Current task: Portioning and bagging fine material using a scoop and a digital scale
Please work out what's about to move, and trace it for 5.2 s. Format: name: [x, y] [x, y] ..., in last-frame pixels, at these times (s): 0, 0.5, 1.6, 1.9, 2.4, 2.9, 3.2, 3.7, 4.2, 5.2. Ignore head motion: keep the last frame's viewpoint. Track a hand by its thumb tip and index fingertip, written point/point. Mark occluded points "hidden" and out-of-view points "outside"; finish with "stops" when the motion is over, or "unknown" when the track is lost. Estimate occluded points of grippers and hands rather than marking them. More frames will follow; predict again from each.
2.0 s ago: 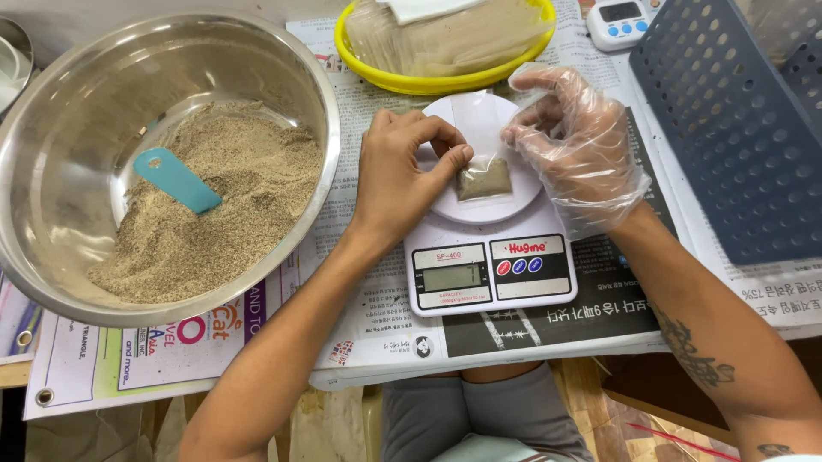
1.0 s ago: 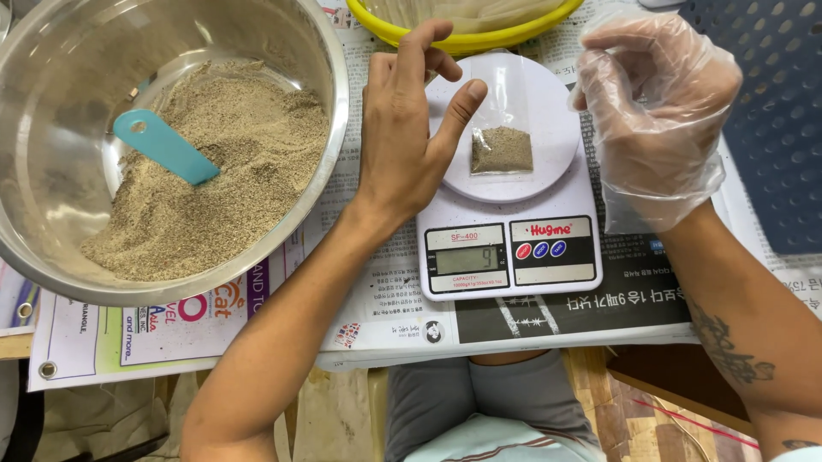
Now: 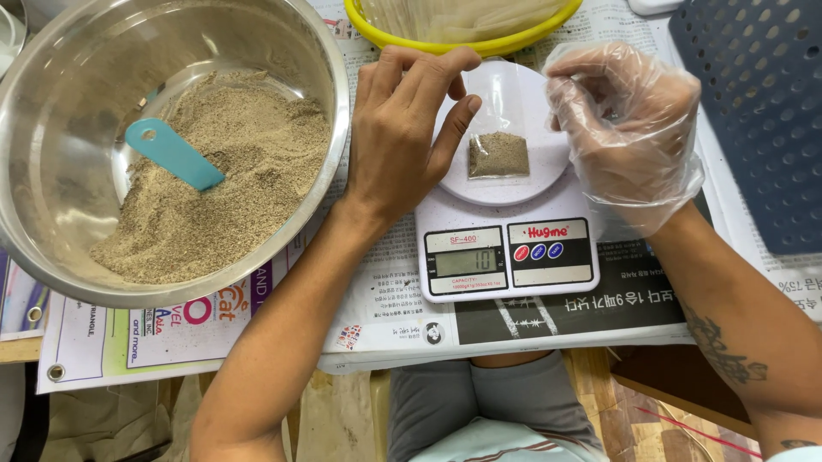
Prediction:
left hand: [478, 93]/[473, 60] [478, 92]/[476, 68] [463, 92]/[456, 88] [463, 93]/[454, 91] [466, 93]/[456, 93] [468, 96]/[457, 94] [472, 100]/[456, 106] stops
right hand: [564, 80]/[551, 76] [565, 83]/[551, 78] [564, 62]/[554, 87] [560, 63]/[554, 92] [560, 64]/[555, 94] [556, 73]/[548, 84] [551, 88]/[536, 81] [549, 89]/[538, 81] [550, 85]/[539, 82] [549, 90]/[538, 90]

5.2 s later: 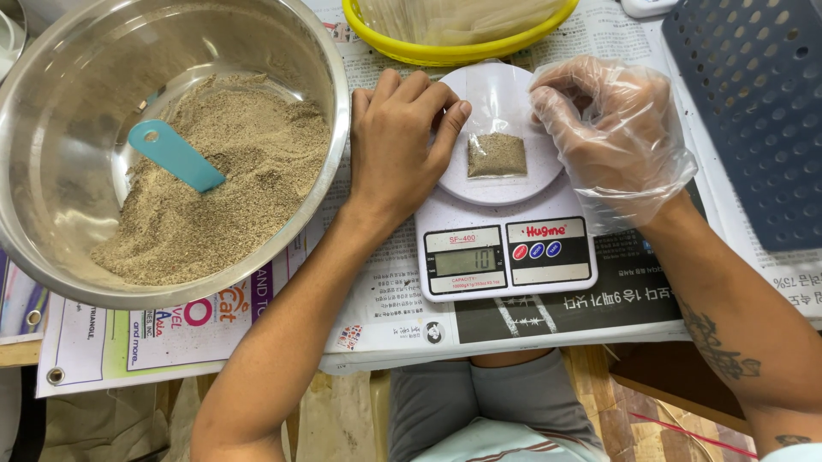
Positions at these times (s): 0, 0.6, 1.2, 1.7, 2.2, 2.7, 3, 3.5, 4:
small clear plastic bag of powder: [496, 132] [501, 131] [504, 103] [510, 109] [511, 114] [499, 133] stops
left hand: [469, 106]/[454, 114] [486, 119]/[480, 126] [488, 103]/[483, 110] [503, 116]/[492, 119] [497, 111]/[498, 117] [486, 123]/[471, 130] [484, 129]/[466, 137] [475, 104]/[458, 113] [472, 100]/[457, 113]
right hand: [544, 91]/[534, 92] [503, 126]/[535, 35] [513, 101]/[518, 97] [524, 93]/[526, 102] [518, 106]/[521, 101] [516, 118]/[525, 74] [515, 123]/[525, 81] [536, 87]/[549, 73] [537, 84]/[545, 76]

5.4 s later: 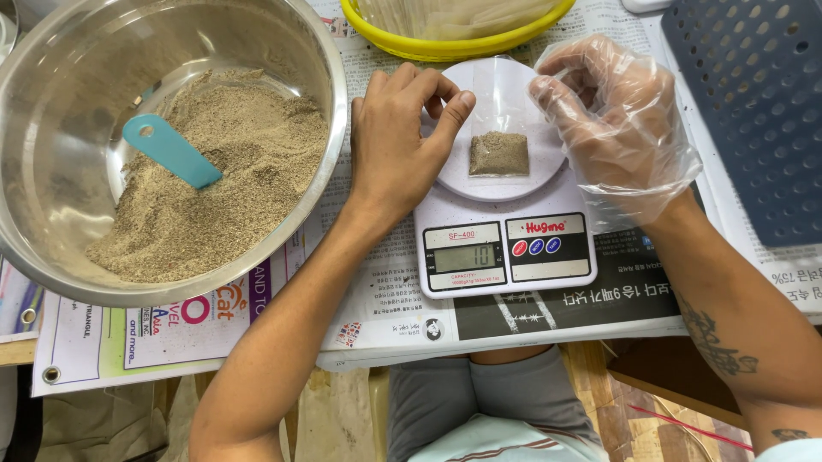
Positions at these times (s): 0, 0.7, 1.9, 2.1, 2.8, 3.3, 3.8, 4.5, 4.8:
small clear plastic bag of powder: [498, 132] [498, 132] [505, 137] [503, 123] [167, 172] outside outside outside outside
teal plastic measuring scoop: [172, 150] [172, 150] [172, 150] [172, 150] [172, 150] [186, 170] [182, 124] [265, 132] [269, 116]
left hand: [471, 97]/[456, 113] [471, 98]/[456, 113] [496, 134]/[480, 139] [497, 120]/[487, 118] [212, 203]/[195, 158] outside [24, 104]/outside [35, 108]/outside [39, 107]/outside
right hand: [538, 78]/[542, 77] [540, 78]/[540, 81] [516, 116]/[524, 60] [515, 106]/[530, 43] [156, 67]/[199, 119] [185, 102]/[188, 109] [213, 64]/[300, 56] [347, 121]/[348, 133] [346, 110]/[348, 119]

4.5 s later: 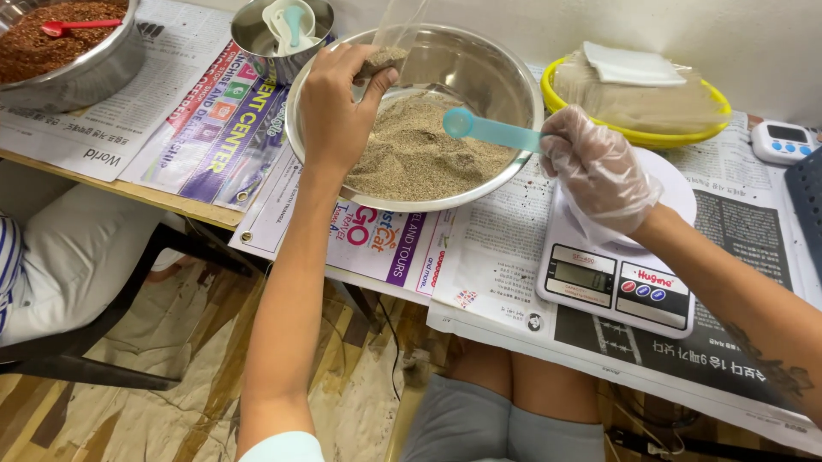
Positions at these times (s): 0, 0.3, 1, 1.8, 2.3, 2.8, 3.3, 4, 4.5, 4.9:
small clear plastic bag of powder: [389, 46] [392, 48] [412, 64] [418, 74] [414, 82] [410, 70] [370, 59] [402, 69] [413, 84] [401, 78]
teal plastic measuring scoop: [492, 130] [491, 124] [552, 29] [439, 82] [457, 75] [478, 61] [498, 63] [473, 49] [444, 87] [478, 68]
left hand: [397, 68]/[384, 52] [400, 69]/[385, 51] [408, 93]/[404, 67] [404, 93]/[415, 74] [397, 100]/[408, 81] [387, 85]/[397, 68] [358, 80]/[360, 61] [378, 82]/[392, 69] [393, 78]/[404, 75] [376, 75]/[388, 71]
right hand: [550, 140]/[546, 148] [542, 137]/[544, 142] [615, 34]/[602, 53] [498, 65]/[490, 67] [502, 48]/[493, 67] [533, 57]/[532, 60] [553, 46]/[545, 58] [515, 66]/[504, 83] [491, 69]/[473, 87] [531, 63]/[536, 66]

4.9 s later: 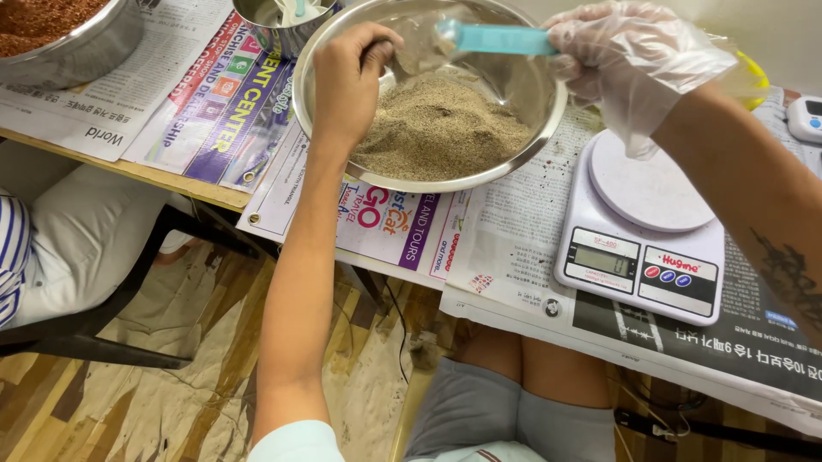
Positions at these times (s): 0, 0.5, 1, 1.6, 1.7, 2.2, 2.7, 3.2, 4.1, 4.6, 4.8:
small clear plastic bag of powder: [414, 49] [386, 32] [444, 2] [734, 124] [725, 122] [732, 133] [700, 140] [694, 143] [699, 152] [684, 155] [685, 158]
teal plastic measuring scoop: [496, 38] [450, 122] [462, 133] stops
left hand: [386, 46]/[399, 41] [356, 31]/[370, 26] [428, 37]/[434, 22] [695, 142]/[685, 132] [692, 142]/[680, 134] [698, 157]/[707, 123] [665, 158]/[667, 149] [684, 165]/[676, 150] [695, 149]/[687, 148] [680, 160]/[671, 155] [686, 150]/[680, 153]
right hand: [554, 32]/[560, 34] [497, 121]/[481, 100] [602, 90]/[593, 123] [737, 154]/[728, 122] [734, 151]/[729, 118] [715, 144]/[722, 127] [707, 151]/[711, 148] [699, 151]/[698, 152] [714, 149]/[710, 151] [685, 159]/[689, 150] [689, 159]/[692, 148]

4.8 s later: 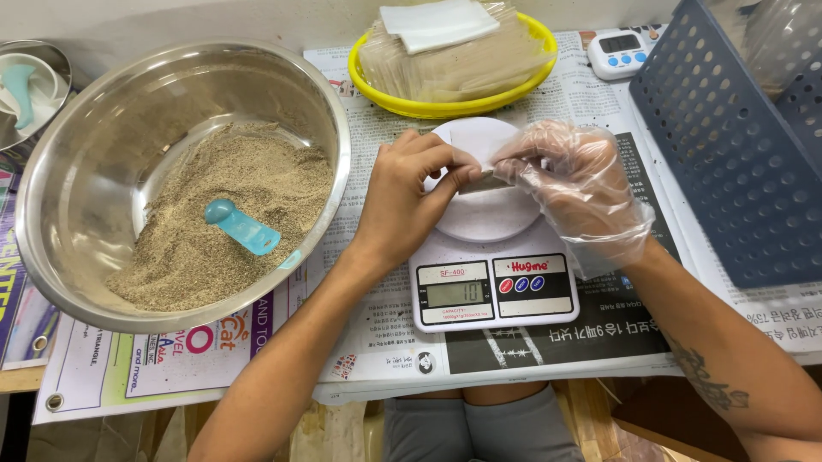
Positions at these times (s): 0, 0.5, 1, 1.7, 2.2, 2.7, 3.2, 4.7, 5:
small clear plastic bag of powder: [483, 173] [480, 181] [480, 186] [477, 180] [477, 180] [477, 180] [480, 180] [109, 172] [108, 190]
teal plastic measuring scoop: [243, 227] [243, 227] [243, 227] [243, 227] [243, 227] [243, 227] [243, 227] [238, 221] [226, 220]
left hand: [480, 165]/[476, 169] [472, 171]/[475, 164] [468, 179]/[461, 134] [449, 143]/[429, 103] [446, 140]/[430, 118] [447, 142]/[431, 116] [467, 156]/[454, 120] [118, 197]/[94, 177] [106, 212]/outside
right hand: [495, 163]/[494, 151] [507, 163]/[497, 154] [510, 169]/[501, 136] [530, 130]/[534, 113] [526, 130]/[530, 122] [521, 137]/[524, 127] [495, 167]/[501, 144] [282, 257]/[248, 216] [264, 225]/[270, 232]

